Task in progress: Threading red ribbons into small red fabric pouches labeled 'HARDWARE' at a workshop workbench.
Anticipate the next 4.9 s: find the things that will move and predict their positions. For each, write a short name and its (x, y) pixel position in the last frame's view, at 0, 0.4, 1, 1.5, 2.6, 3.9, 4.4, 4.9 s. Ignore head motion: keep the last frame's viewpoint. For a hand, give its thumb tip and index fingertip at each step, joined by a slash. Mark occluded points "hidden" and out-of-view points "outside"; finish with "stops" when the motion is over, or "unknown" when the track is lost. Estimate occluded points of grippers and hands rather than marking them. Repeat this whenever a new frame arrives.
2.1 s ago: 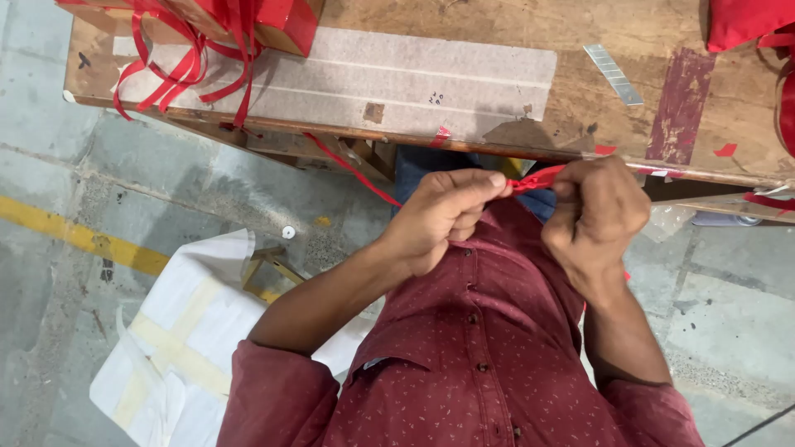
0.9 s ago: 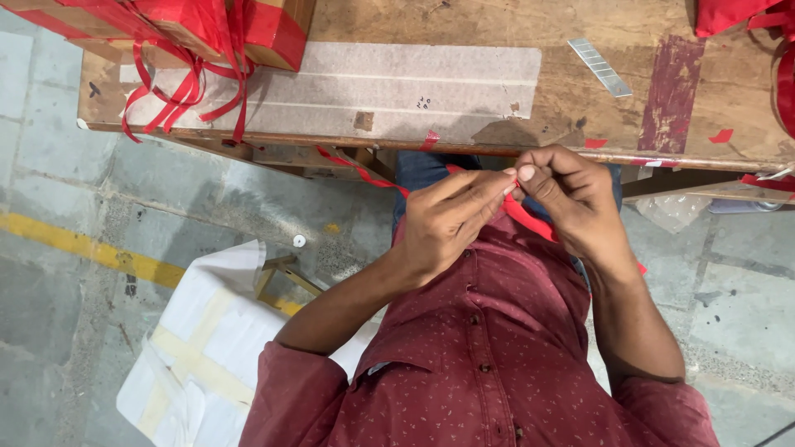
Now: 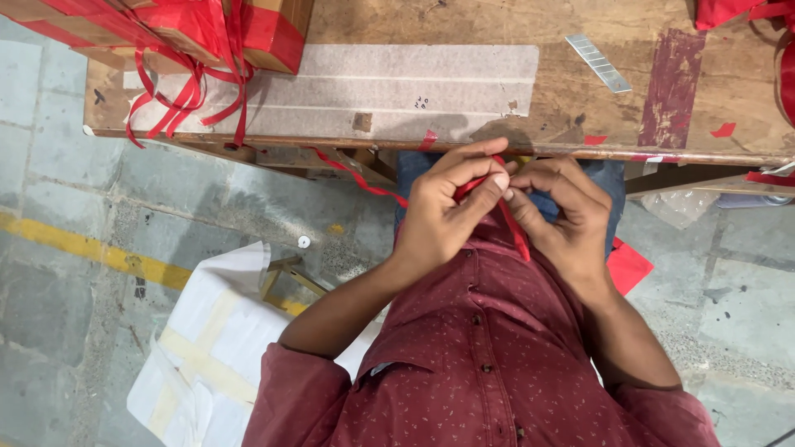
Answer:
long red ribbon: (475, 184) (509, 185) (504, 183) (503, 190) (472, 166) (474, 211) (489, 219) (539, 215)
silver snap-off cutter blade: (598, 62) (598, 62) (598, 62) (598, 62) (588, 56) (499, 203) (484, 211) (533, 215)
red HARDWARE pouch: (512, 223) (469, 215) (526, 180) (528, 181) outside hidden hidden hidden
left hand: (500, 183)/(508, 172) (493, 181)/(504, 176) (490, 188)/(493, 178) (489, 192)/(500, 186) (459, 180)/(467, 171) (469, 224)/(482, 228) (475, 230)/(486, 225) (522, 217)/(540, 200)
right hand: (508, 192)/(516, 178) (517, 189)/(522, 183) (545, 176)/(551, 173) (502, 212)/(520, 164) (560, 116)/(601, 58) (502, 216)/(502, 210) (506, 220)/(509, 216) (552, 222)/(554, 220)

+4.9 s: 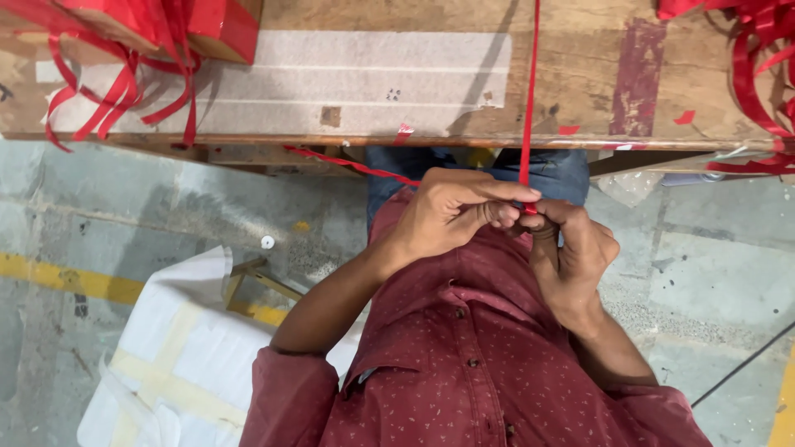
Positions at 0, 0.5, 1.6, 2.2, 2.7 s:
long red ribbon: (528, 206) (531, 201) (529, 180) (527, 179) (523, 185)
silver snap-off cutter blade: (518, 205) hidden (524, 166) (527, 165) (528, 173)
left hand: (512, 210)/(530, 191) (525, 204)/(515, 185) (520, 185)/(510, 171) (520, 182)/(508, 169) (517, 192)/(506, 179)
right hand: (538, 211)/(542, 210) (545, 202)/(536, 189) (541, 182)/(534, 193) (548, 183)/(539, 192) (553, 184)/(543, 197)

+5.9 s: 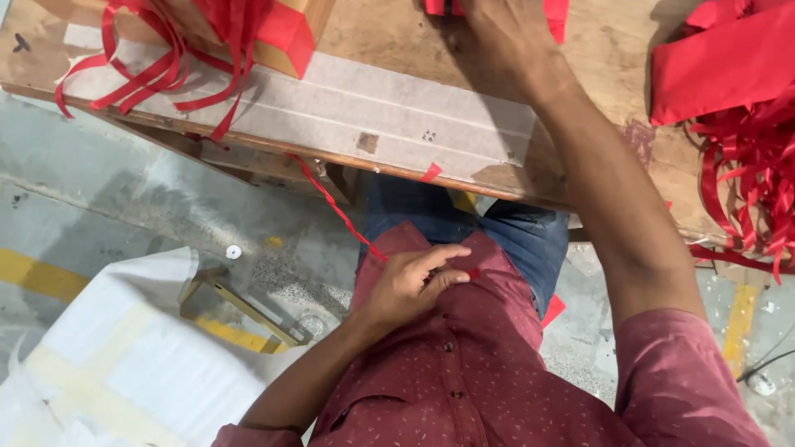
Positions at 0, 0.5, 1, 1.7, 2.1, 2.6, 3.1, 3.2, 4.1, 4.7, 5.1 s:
long red ribbon: (366, 242) (376, 245) (491, 242) (479, 259) (475, 260) (469, 265) (487, 233) (487, 228) (479, 238) (465, 244) (462, 243)
red HARDWARE pouch: hidden (488, 85) (485, 135) (497, 138) (498, 139) (493, 141) (491, 144) (493, 145) (487, 147) stops
left hand: (463, 276)/(466, 249) (465, 278)/(470, 254) (479, 255)/(479, 223) (485, 211)/(463, 174) (495, 197)/(463, 179) (477, 200)/(441, 201) (466, 198)/(464, 193) (462, 198)/(469, 193) (465, 205)/(464, 202) stops

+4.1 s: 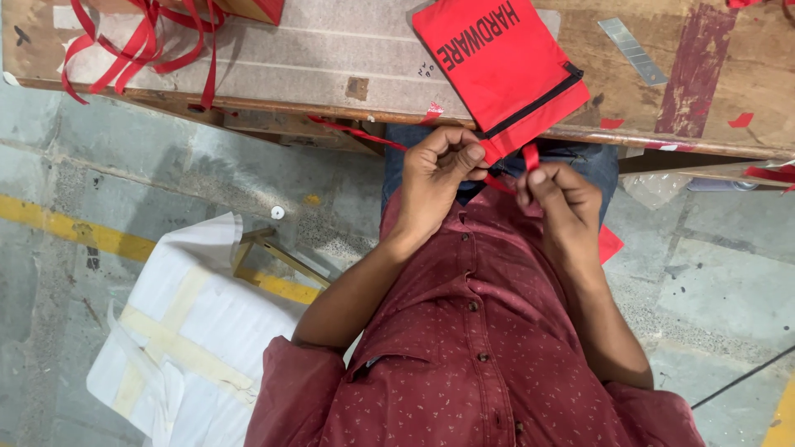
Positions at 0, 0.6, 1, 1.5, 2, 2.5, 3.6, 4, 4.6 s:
long red ribbon: (497, 184) (483, 192) (478, 191) (470, 194) (467, 194) (473, 166) (482, 184) (481, 212) (506, 217)
red HARDWARE pouch: (501, 71) (502, 72) (501, 74) (497, 72) (495, 75) (491, 72) (479, 90) (466, 178) (507, 250)
left hand: (478, 146)/(478, 143) (477, 149)/(477, 146) (478, 152)/(476, 139) (480, 156)/(477, 134) (470, 146)/(473, 132) (462, 171)/(447, 145) (461, 197)/(475, 195) (455, 220)/(473, 202) (499, 239)/(512, 238)
right hand: (539, 169)/(525, 177) (508, 177)/(497, 190) (501, 173)/(488, 181) (500, 169)/(491, 172) (491, 165)/(483, 168) (482, 178)/(512, 157) (531, 147)/(540, 146) (509, 240)/(514, 231) (510, 219)/(513, 193)

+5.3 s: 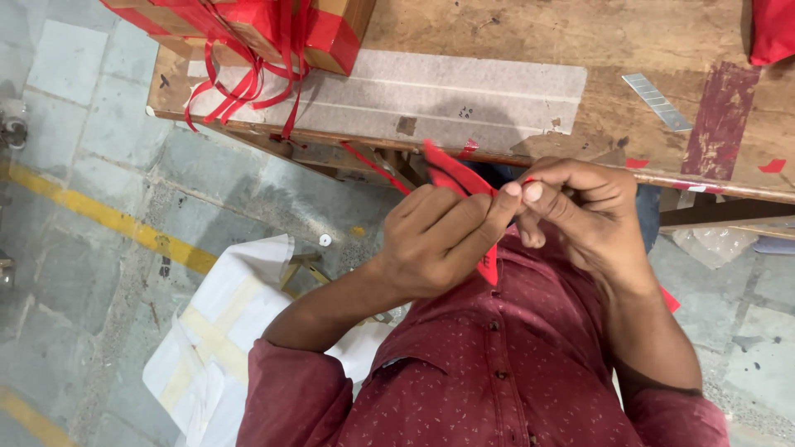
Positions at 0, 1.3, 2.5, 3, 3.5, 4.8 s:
long red ribbon: (524, 185) (534, 201) (540, 196) (538, 205) (535, 199) (526, 204)
red HARDWARE pouch: (470, 199) (493, 187) (492, 199) (517, 226) (501, 208) (500, 202)
left hand: (492, 215)/(514, 188) (520, 204)/(530, 200) (523, 202)/(542, 199) (528, 219)/(535, 201) (520, 223)/(534, 198) (514, 203)/(523, 211)
right hand: (535, 185)/(522, 183) (541, 199)/(552, 194) (539, 217)/(532, 205) (550, 188)/(544, 187) (547, 195)/(539, 190) (530, 217)/(539, 204)

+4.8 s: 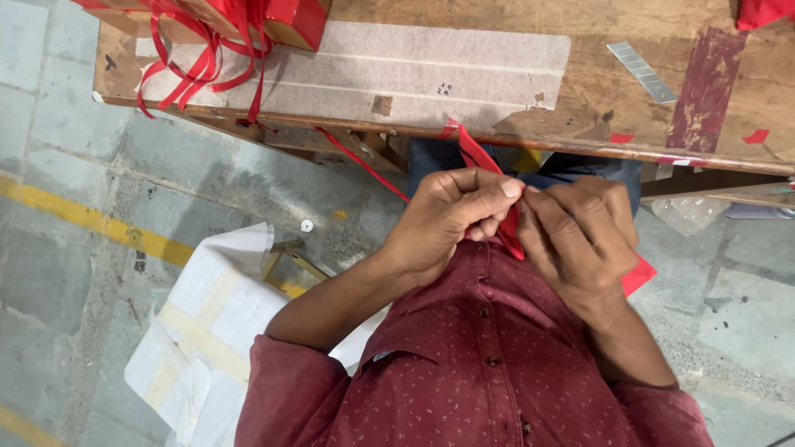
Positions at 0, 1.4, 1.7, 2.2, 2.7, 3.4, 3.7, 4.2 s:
long red ribbon: (519, 190) (491, 137) (462, 164) (481, 176) (487, 182) (485, 196) (482, 192) (481, 187)
silver snap-off cutter blade: (641, 72) (641, 72) (608, 74) (584, 153) (535, 182) (509, 191) stops
left hand: (507, 189)/(516, 197) (478, 153)/(491, 147) (477, 183)/(466, 148) (464, 178)/(479, 183) (480, 195)/(485, 186) (476, 201)/(487, 211) (479, 203)/(479, 198) (477, 197)/(477, 188)

